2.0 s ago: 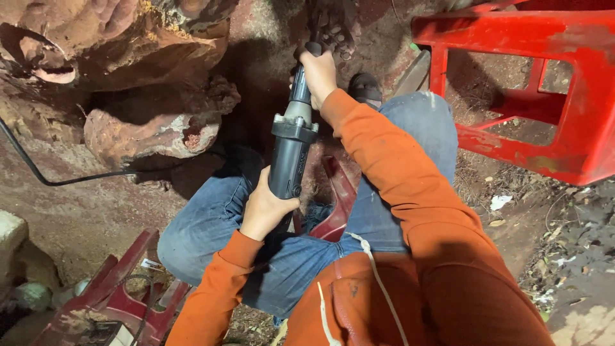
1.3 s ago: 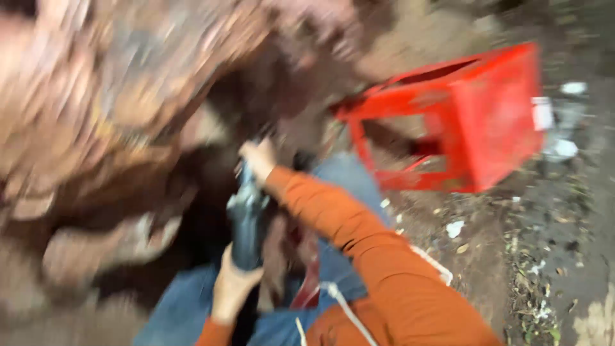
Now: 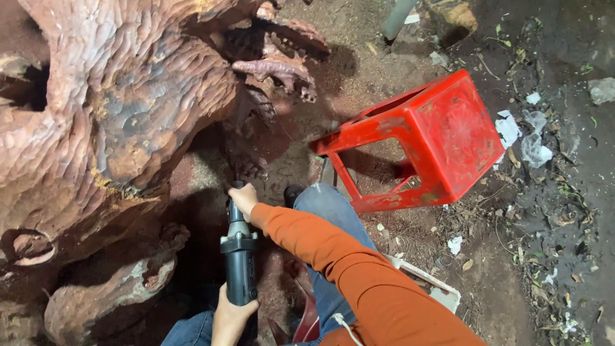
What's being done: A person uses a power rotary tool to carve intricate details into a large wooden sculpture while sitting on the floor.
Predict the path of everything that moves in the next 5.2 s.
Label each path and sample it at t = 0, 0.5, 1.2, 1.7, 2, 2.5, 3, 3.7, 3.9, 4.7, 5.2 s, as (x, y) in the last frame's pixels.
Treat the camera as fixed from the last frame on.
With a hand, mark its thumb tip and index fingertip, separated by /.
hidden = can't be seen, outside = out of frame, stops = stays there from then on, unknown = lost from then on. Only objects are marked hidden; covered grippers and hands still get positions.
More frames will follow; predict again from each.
black and gray power rotary tool: (238, 248) (237, 248) (237, 258) (267, 251) (270, 250) (273, 252) (272, 244) (260, 232) (262, 249) (264, 265) (262, 243)
left hand: (255, 306)/(233, 283) (257, 299)/(235, 282) (259, 310)/(233, 293) (306, 282)/(285, 273) (309, 281)/(290, 273) (311, 281)/(292, 274) (310, 276)/(291, 269) (293, 266)/(279, 253) (300, 271)/(279, 254) (288, 305)/(284, 279) (269, 285)/(275, 257)
right hand: (233, 192)/(233, 195) (226, 198)/(230, 196) (222, 204)/(231, 203) (227, 210)/(244, 196) (234, 213)/(244, 195) (233, 216)/(244, 203) (235, 209)/(244, 199) (213, 188)/(218, 189) (217, 194)/(226, 181) (306, 275)/(315, 272) (305, 262)/(308, 261)

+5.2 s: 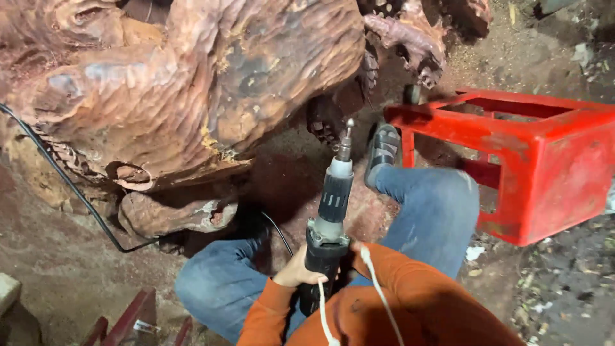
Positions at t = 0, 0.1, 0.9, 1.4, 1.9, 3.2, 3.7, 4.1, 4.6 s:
black and gray power rotary tool: (328, 236) (334, 221) (337, 211) (359, 195) (365, 185) (326, 221) stops
left hand: (324, 280)/(335, 252) (334, 272)/(341, 241) (339, 245)/(341, 235) (374, 243)/(365, 231) (388, 236)/(372, 219) (351, 272)/(326, 246) stops
right hand: (347, 248)/(351, 249) (357, 245)/(360, 246) (353, 149)/(328, 157) (334, 143)/(342, 141) (336, 135)/(345, 127) (308, 167)/(313, 164) stops

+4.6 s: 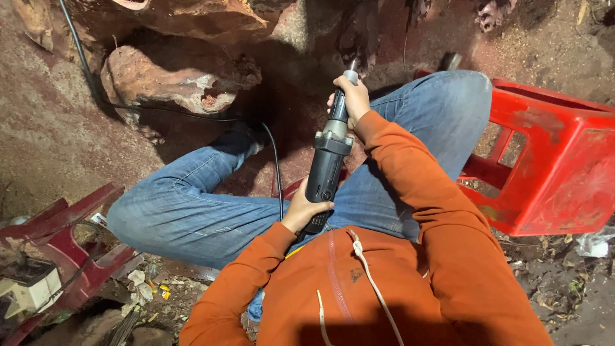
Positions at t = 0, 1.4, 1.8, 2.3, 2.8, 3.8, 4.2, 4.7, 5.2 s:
black and gray power rotary tool: (333, 146) (315, 144) (316, 148) (314, 150) (319, 152) (324, 151) (319, 150) (317, 145) (310, 140)
left hand: (339, 206)/(323, 174) (312, 202)/(295, 166) (316, 209)/(299, 173) (313, 209)/(295, 173) (317, 212)/(299, 177) (327, 206)/(306, 172) (321, 207)/(302, 175) (324, 202)/(303, 169) (307, 198)/(290, 162)
right hand: (335, 81)/(342, 79) (330, 84)/(330, 90) (330, 86)/(330, 93) (328, 88)/(329, 95) (334, 91)/(334, 98) (335, 89)/(335, 96) (329, 88)/(328, 96) (324, 84)/(325, 92) (323, 77)/(325, 84)

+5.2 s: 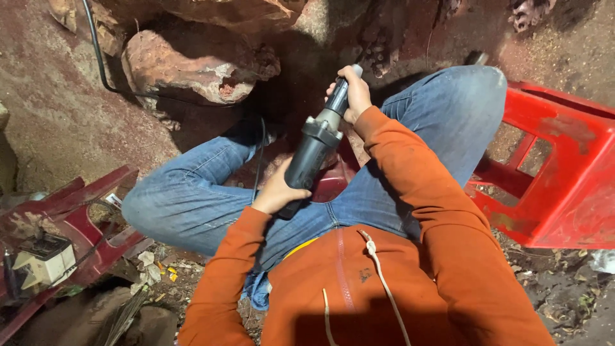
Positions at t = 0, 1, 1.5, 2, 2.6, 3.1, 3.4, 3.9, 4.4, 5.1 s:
black and gray power rotary tool: (321, 135) (295, 110) (296, 107) (295, 109) (293, 105) (293, 106) (294, 104) (293, 107) (292, 106) (340, 128)
left hand: (314, 193)/(299, 156) (268, 162)/(262, 126) (265, 158)/(259, 119) (267, 156)/(260, 120) (254, 155)/(256, 110) (254, 155)/(255, 110) (252, 153)/(254, 107) (257, 158)/(254, 114) (257, 156)/(252, 113) (346, 187)/(323, 154)
right hand: (338, 71)/(340, 78) (340, 53)/(330, 60) (342, 57)/(333, 59) (340, 56)/(330, 59) (343, 50)/(333, 54) (342, 55)/(333, 55) (346, 50)/(334, 53) (342, 49)/(332, 54) (337, 50)/(330, 55) (334, 67)/(344, 68)

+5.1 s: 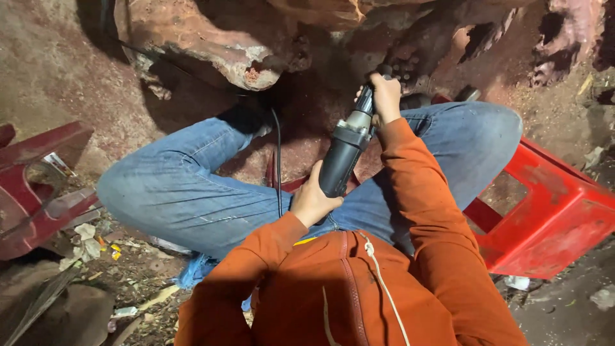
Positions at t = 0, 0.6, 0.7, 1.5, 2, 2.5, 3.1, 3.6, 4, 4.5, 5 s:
black and gray power rotary tool: (350, 138) (358, 134) (360, 130) (354, 131) (357, 130) (354, 129) (346, 130) (351, 127) (345, 128) (346, 125) (351, 116)
left hand: (344, 200)/(326, 161) (345, 195)/(327, 152) (346, 193)/(331, 149) (344, 188)/(328, 146) (341, 187)/(327, 144) (335, 188)/(323, 145) (333, 188)/(317, 145) (333, 184)/(319, 140) (336, 186)/(317, 143) (334, 182)/(317, 139) (326, 168)/(317, 126)
right hand: (359, 75)/(365, 78) (385, 67)/(396, 68) (389, 64)/(399, 66) (386, 62)/(396, 64) (392, 61)/(399, 64) (389, 65)/(396, 67) (377, 63)/(385, 64) (389, 63)/(393, 66) (376, 62)/(381, 65) (380, 60)/(381, 63) (396, 58)/(396, 63)

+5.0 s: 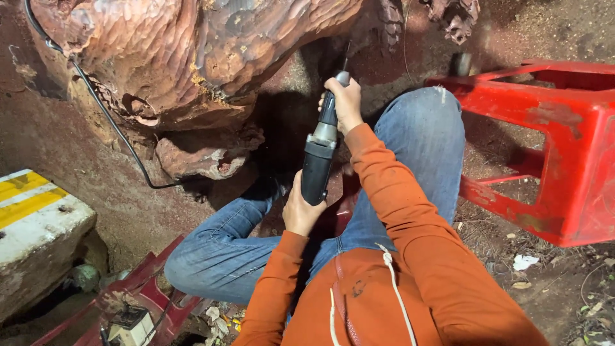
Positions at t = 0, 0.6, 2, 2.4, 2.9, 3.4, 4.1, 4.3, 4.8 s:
black and gray power rotary tool: (321, 148) (319, 155) (318, 150) (321, 156) (334, 179) (321, 170) (321, 174) stops
left hand: (325, 199)/(302, 169) (331, 204)/(304, 174) (331, 199)/(303, 169) (339, 208)/(307, 177) (344, 238)/(320, 203) (333, 231)/(305, 201) (335, 235)/(306, 205) stops
right hand: (327, 83)/(333, 85) (316, 92)/(319, 93) (316, 86)/(318, 86) (315, 91)/(318, 89) (339, 112)/(341, 116) (323, 100)/(326, 100) (324, 106)/(323, 108) stops

